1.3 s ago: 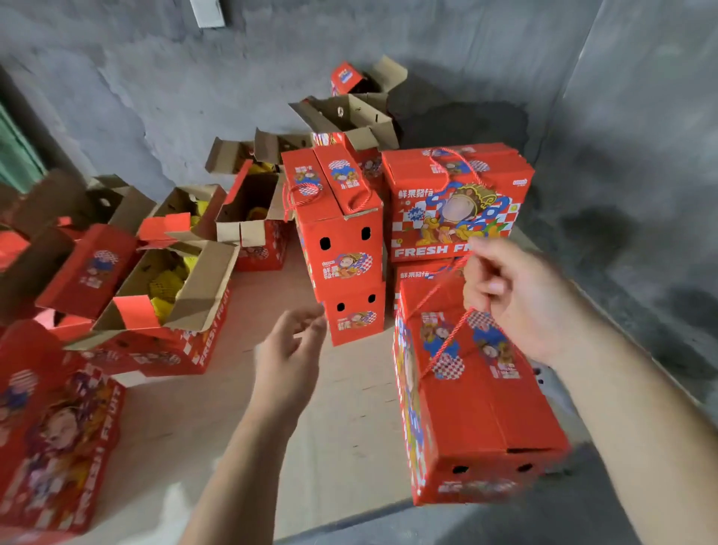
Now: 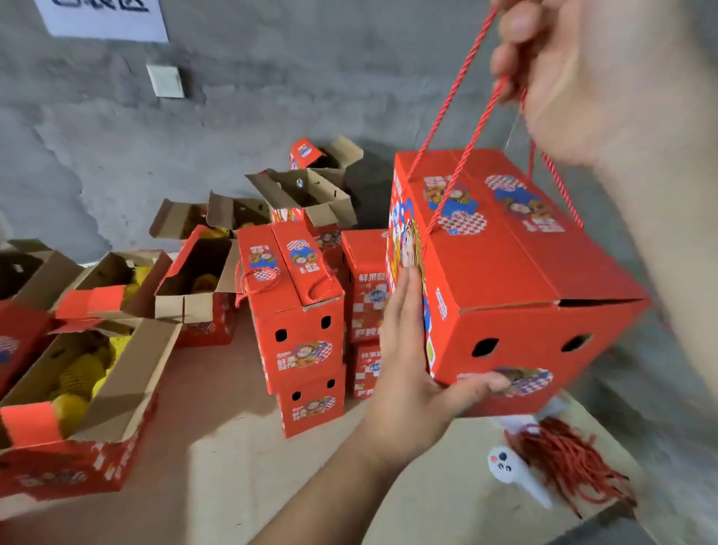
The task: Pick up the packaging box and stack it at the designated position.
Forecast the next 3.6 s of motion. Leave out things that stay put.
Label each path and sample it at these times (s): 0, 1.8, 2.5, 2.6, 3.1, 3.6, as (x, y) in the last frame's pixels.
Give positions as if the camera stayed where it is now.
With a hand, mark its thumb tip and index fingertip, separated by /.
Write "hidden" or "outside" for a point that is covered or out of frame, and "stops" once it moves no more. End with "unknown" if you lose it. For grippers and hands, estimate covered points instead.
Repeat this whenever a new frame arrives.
red fruit gift box with rope handles: hidden (551, 254) (476, 286) (474, 285) (475, 296) (475, 296)

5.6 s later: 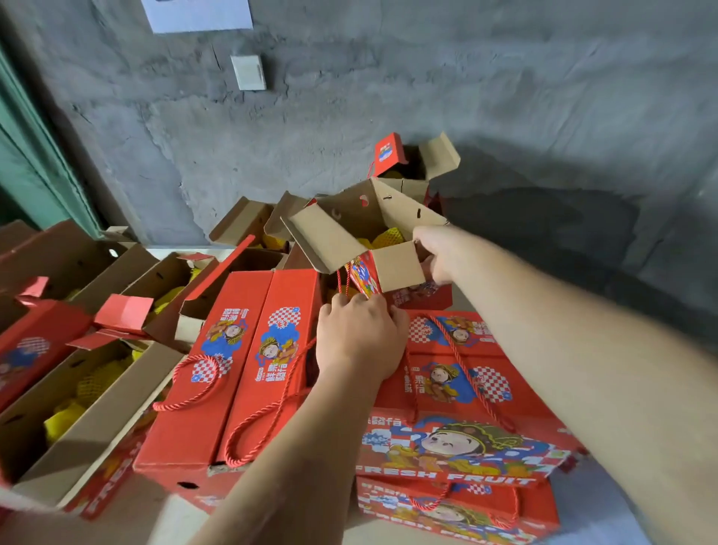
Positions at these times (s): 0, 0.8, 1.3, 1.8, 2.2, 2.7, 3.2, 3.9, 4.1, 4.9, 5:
red fruit gift box with rope handles: (376, 242) (378, 180) outside outside outside outside outside outside outside outside outside
left hand: (392, 301)/(378, 317) (175, 248)/(197, 221) unknown
right hand: (408, 245)/(413, 249) outside unknown

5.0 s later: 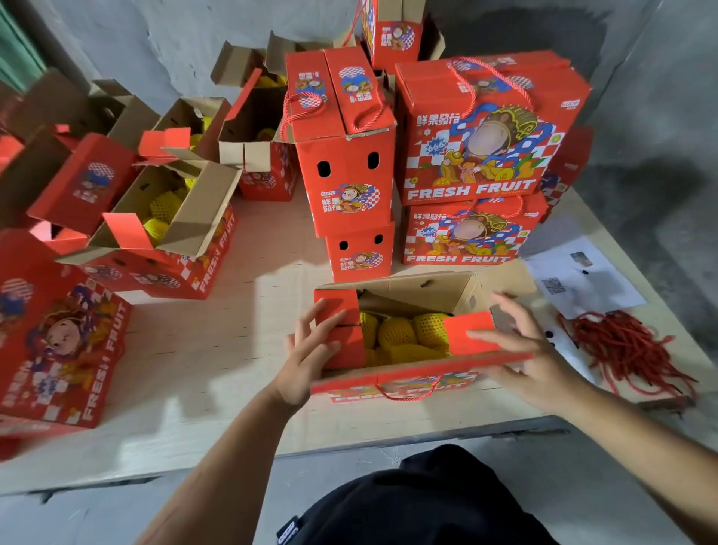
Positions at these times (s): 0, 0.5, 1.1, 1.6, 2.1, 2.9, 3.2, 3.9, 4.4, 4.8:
red fruit gift box with rope handles: (407, 343) (403, 336) (404, 339) (405, 336) (407, 334) (401, 331) (401, 332) (403, 334) (402, 335) (390, 320)
left hand: (331, 341)/(346, 314) (319, 314)/(335, 299) (345, 322)/(330, 302) (338, 316)/(307, 304) (376, 312)/(371, 275) (376, 312)/(362, 286) (393, 344)/(366, 296) (382, 367)/(365, 325) (383, 369)/(362, 317) (345, 331)/(313, 317)
right hand: (479, 368)/(469, 329) (474, 299)/(486, 272) (438, 291)/(470, 258) (452, 260)/(446, 265) (440, 307)/(422, 272) (430, 318)/(432, 279) (427, 339)/(449, 291) (417, 374)/(431, 312) (397, 355)/(414, 295) (433, 298)/(452, 270)

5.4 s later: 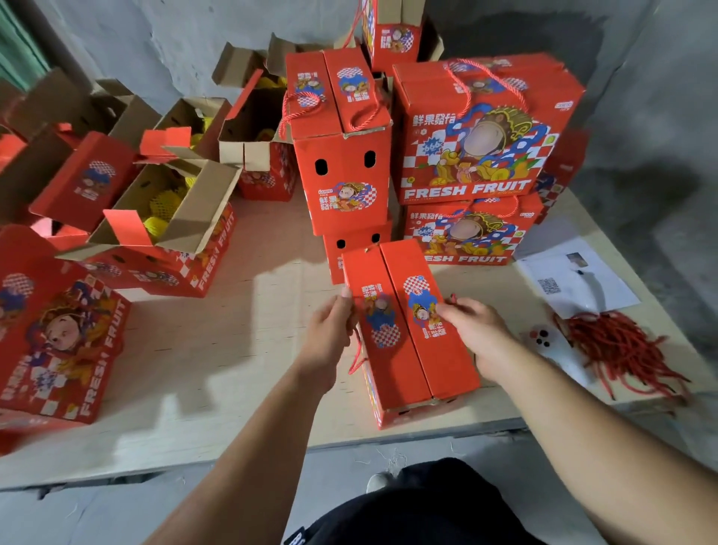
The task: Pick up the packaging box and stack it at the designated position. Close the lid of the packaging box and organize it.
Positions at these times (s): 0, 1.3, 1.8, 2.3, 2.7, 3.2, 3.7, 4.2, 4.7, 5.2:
red fruit gift box with rope handles: (406, 331) (432, 348) (442, 361) (472, 293) (480, 268) (480, 260) stops
red fruit gift box with rope handles: (168, 227) (168, 227) (168, 227) (168, 227) (168, 227) (168, 227) (168, 227) (168, 227) (175, 217) (201, 251)
left hand: (345, 290)/(350, 319) (388, 295)/(387, 266) (403, 307)/(368, 320) (347, 261)/(362, 274) (365, 289)/(376, 289) (424, 266)/(420, 256) (375, 273)/(380, 257) (143, 271)/(146, 256) (98, 271)/(99, 261) (82, 294)/(116, 292)
right hand: (431, 302)/(435, 308) (425, 261)/(433, 290) (425, 258)/(434, 285) (507, 124)/(507, 170) (496, 103)/(510, 150) (496, 128)/(503, 159) (390, 246)/(372, 221) (136, 275)/(117, 257) (128, 246)/(136, 252) (208, 252)/(216, 265)

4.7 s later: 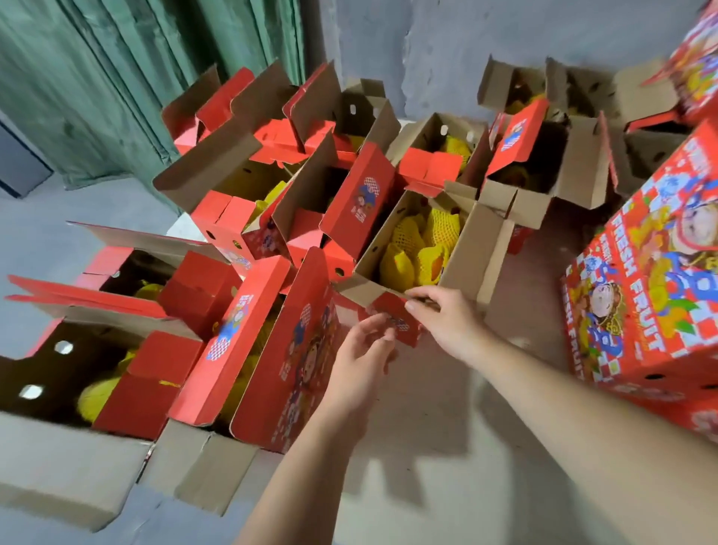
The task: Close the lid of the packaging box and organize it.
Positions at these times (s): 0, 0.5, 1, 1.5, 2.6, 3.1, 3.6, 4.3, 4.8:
red fruit gift box with rope handles: (426, 258) (451, 312) (597, 472) (585, 488) (579, 482) (603, 512) (599, 509) (596, 499) (586, 491)
left hand: (391, 332)/(389, 317) (351, 340)/(380, 346) (490, 418)/(490, 422) (539, 491)/(499, 498) (541, 456)/(523, 424) (582, 475)/(527, 409) (582, 477)/(569, 426) (584, 479)/(564, 442) outside/(605, 472)
right hand: (407, 300)/(407, 305) (521, 355)/(516, 368) outside outside outside outside outside outside outside

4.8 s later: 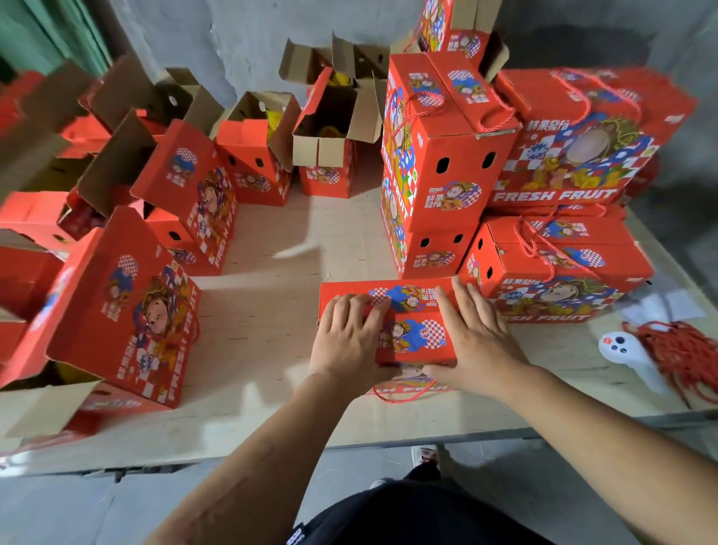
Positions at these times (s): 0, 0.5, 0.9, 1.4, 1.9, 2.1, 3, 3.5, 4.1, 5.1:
red fruit gift box with rope handles: (398, 335) (398, 330) (404, 328) (410, 330) (379, 321) (376, 323) (399, 316) (412, 343) (415, 346) (426, 365)
left hand: (402, 371)/(381, 301) (410, 356)/(379, 307) (382, 340)/(373, 310) (374, 289)/(359, 263) (313, 306)/(315, 318) (348, 376)/(355, 383) (351, 280)/(333, 249) (345, 343)/(331, 316) (402, 398)/(364, 343) (400, 356)/(318, 308)
right hand: (422, 370)/(442, 287) (429, 339)/(442, 275) (439, 343)/(447, 297) (454, 278)/(465, 258) (453, 307)/(440, 257) (397, 318)/(434, 281) (441, 345)/(435, 322) (463, 323)/(451, 307) (441, 368)/(452, 335) (506, 292)/(476, 295)

